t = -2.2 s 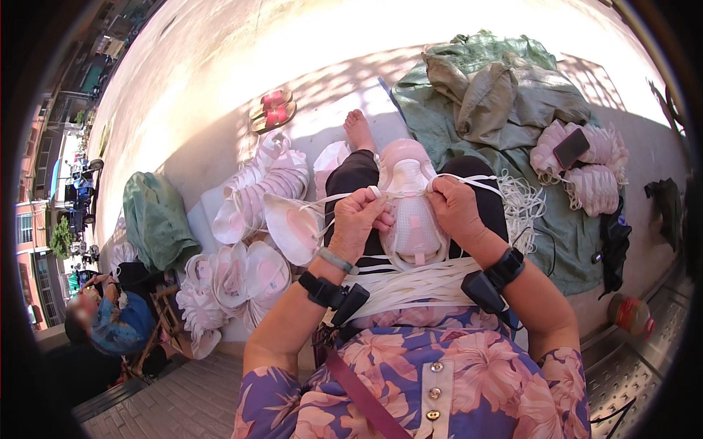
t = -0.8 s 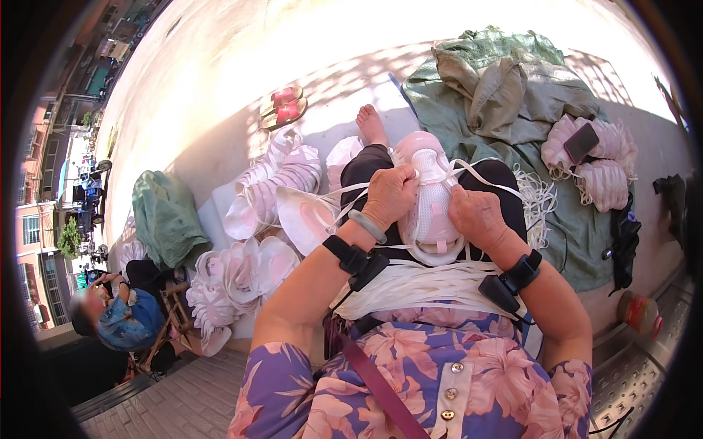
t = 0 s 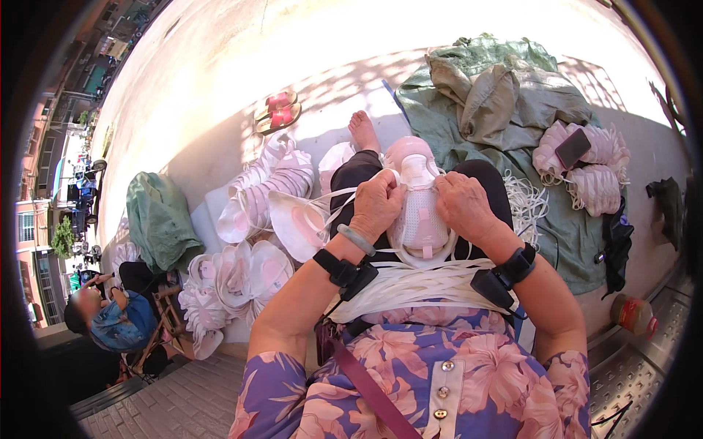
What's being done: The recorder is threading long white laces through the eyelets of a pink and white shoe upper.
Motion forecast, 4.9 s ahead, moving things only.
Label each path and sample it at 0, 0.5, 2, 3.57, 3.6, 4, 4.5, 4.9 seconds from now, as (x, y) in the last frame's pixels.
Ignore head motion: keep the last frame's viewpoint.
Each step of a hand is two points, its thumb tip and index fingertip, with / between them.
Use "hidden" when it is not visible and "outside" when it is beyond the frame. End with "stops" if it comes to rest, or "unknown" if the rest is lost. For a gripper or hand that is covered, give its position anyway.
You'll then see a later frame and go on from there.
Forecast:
long white shoelace: (418, 187) (418, 188) (399, 193) (423, 196) (423, 196) (427, 194) (427, 196) (417, 199)
left hand: (403, 188)/(392, 191) (414, 213)/(397, 175) (395, 207)/(390, 201) (417, 192)/(410, 192) (418, 193)/(410, 194) (421, 196)/(410, 198) (427, 196)/(413, 198) (391, 237)/(378, 241)
right hand: (441, 197)/(442, 190) (435, 196)/(441, 171) (408, 205)/(413, 202) (428, 216)/(436, 183) (423, 217)/(431, 185) (440, 207)/(433, 188) (439, 202)/(429, 195) (444, 214)/(443, 182)

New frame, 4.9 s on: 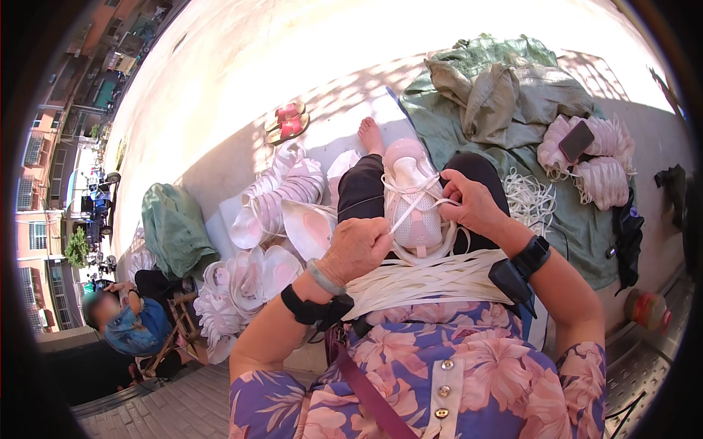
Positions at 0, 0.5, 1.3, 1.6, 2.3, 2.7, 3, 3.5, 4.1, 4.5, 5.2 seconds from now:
left hand: (391, 235)/(379, 239) (294, 295)/(289, 298) (387, 169)/(387, 169) (393, 192)/(394, 191) (388, 180)/(390, 183) (404, 192)/(395, 193) (404, 186)/(396, 187) (392, 192)/(387, 200) (400, 189)/(391, 198) (402, 190)/(393, 198) (389, 195)/(383, 195)
right hand: (443, 211)/(442, 180) (435, 204)/(438, 170) (440, 184)/(441, 183) (438, 183)/(441, 184) (440, 204)/(441, 193) (429, 187)/(432, 178) (426, 184)/(431, 180) (425, 182)/(430, 186) (433, 182)/(437, 186) (427, 185)/(434, 181) (454, 195)/(455, 183)

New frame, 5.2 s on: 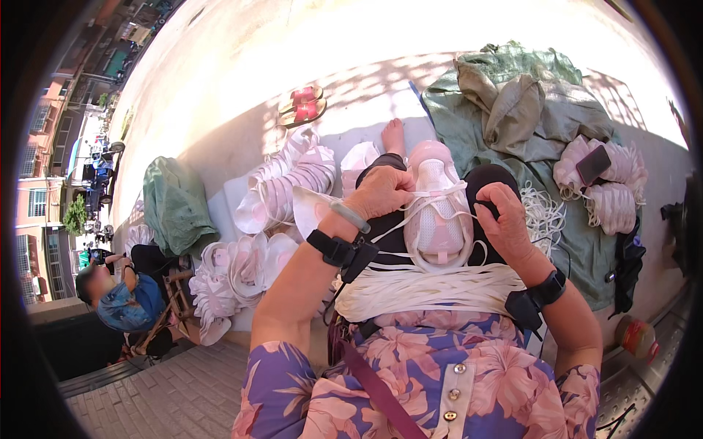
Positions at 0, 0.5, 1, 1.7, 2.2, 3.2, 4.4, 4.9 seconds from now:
long white shoelace: (437, 195) (441, 194) (438, 199) (437, 202) (436, 196) (440, 206) (436, 308) (557, 402)
left hand: (413, 198)/(407, 197) (421, 181)/(423, 184) (427, 177)/(421, 194) (416, 200)/(418, 195) (413, 202)/(408, 198) (367, 291)/(356, 297) unknown
right hand: (480, 208)/(482, 196) (480, 221)/(479, 218) (487, 271)/(490, 268) (511, 302)/(513, 299) (501, 261)/(502, 255) (459, 195)/(456, 192) unknown

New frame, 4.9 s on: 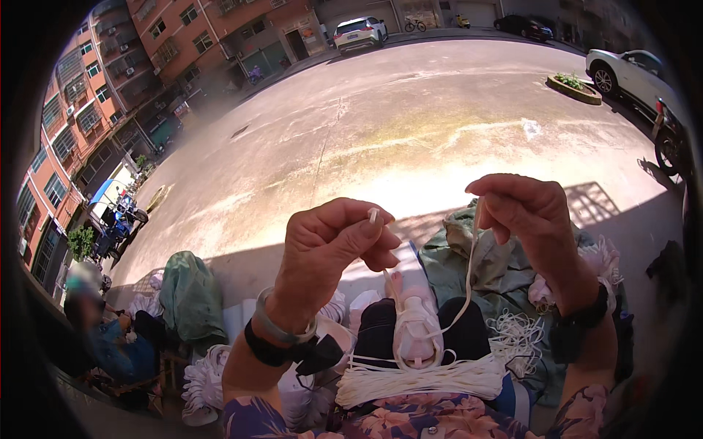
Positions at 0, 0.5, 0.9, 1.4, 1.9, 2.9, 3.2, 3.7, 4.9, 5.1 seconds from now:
long white shoelace: (442, 329) (439, 284) (440, 288) (428, 315) (438, 286) (419, 326) stops
left hand: (373, 221)/(387, 216) (423, 231)/(425, 243) (420, 240)/(422, 249) (442, 146)/(448, 150) (433, 43)/(445, 96) (342, 341)/(339, 332) (396, 332)/(402, 322) (401, 335)/(399, 331) (399, 329)/(393, 329) (398, 330)/(392, 331)
right hand: (491, 200)/(472, 194) (443, 224)/(435, 222) (435, 232)/(429, 231) (461, 101)/(450, 97) (657, 114)/(653, 111) (470, 311)/(470, 304) (441, 338)/(443, 334) (440, 347)/(441, 343) (460, 327)/(459, 325) (457, 331)/(460, 330)

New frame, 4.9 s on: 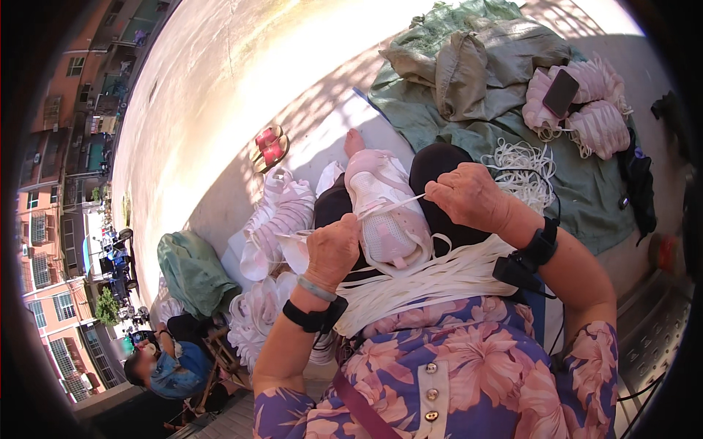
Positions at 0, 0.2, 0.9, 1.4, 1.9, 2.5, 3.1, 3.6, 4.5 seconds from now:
left hand: (359, 224)/(352, 226) (359, 226)/(352, 229) (362, 226)/(351, 235) (405, 288)/(399, 287) (331, 267)/(328, 269) (232, 299)/(233, 302) (203, 301)/(204, 307) (278, 308)/(277, 321) (354, 205)/(363, 216)
right hand: (440, 199)/(438, 197) (437, 205)/(441, 202) (442, 212)/(449, 212) (428, 200)/(436, 196) (434, 207)/(440, 201) (611, 104)/(606, 93) (636, 116)/(628, 127) (564, 212)/(568, 228) (413, 185)/(414, 195)

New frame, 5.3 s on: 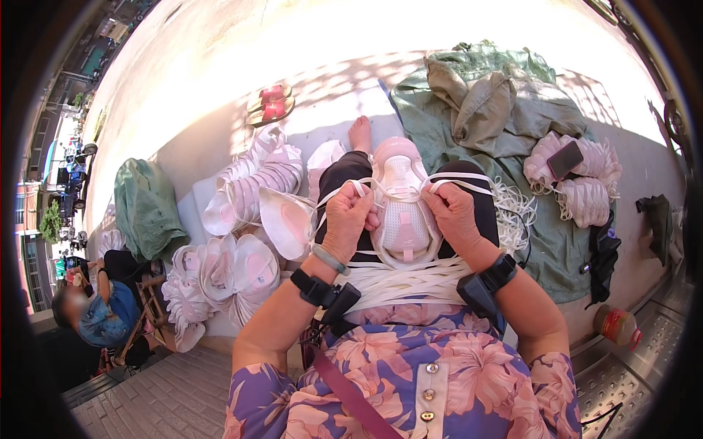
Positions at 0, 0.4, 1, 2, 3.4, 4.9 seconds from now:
long white shoelace: (402, 196) (401, 196) (402, 198) (387, 194) (404, 196) (402, 200)
left hand: (372, 193)/(372, 197) (372, 189)/(370, 192) (378, 189)/(374, 192) (387, 219)/(374, 192) (385, 214)/(381, 194) (381, 200)/(382, 192)
right hand: (426, 193)/(425, 193) (421, 198)/(432, 198) (425, 203)/(437, 203) (397, 212)/(398, 206) (544, 247)/(547, 247) (463, 230)/(470, 211)

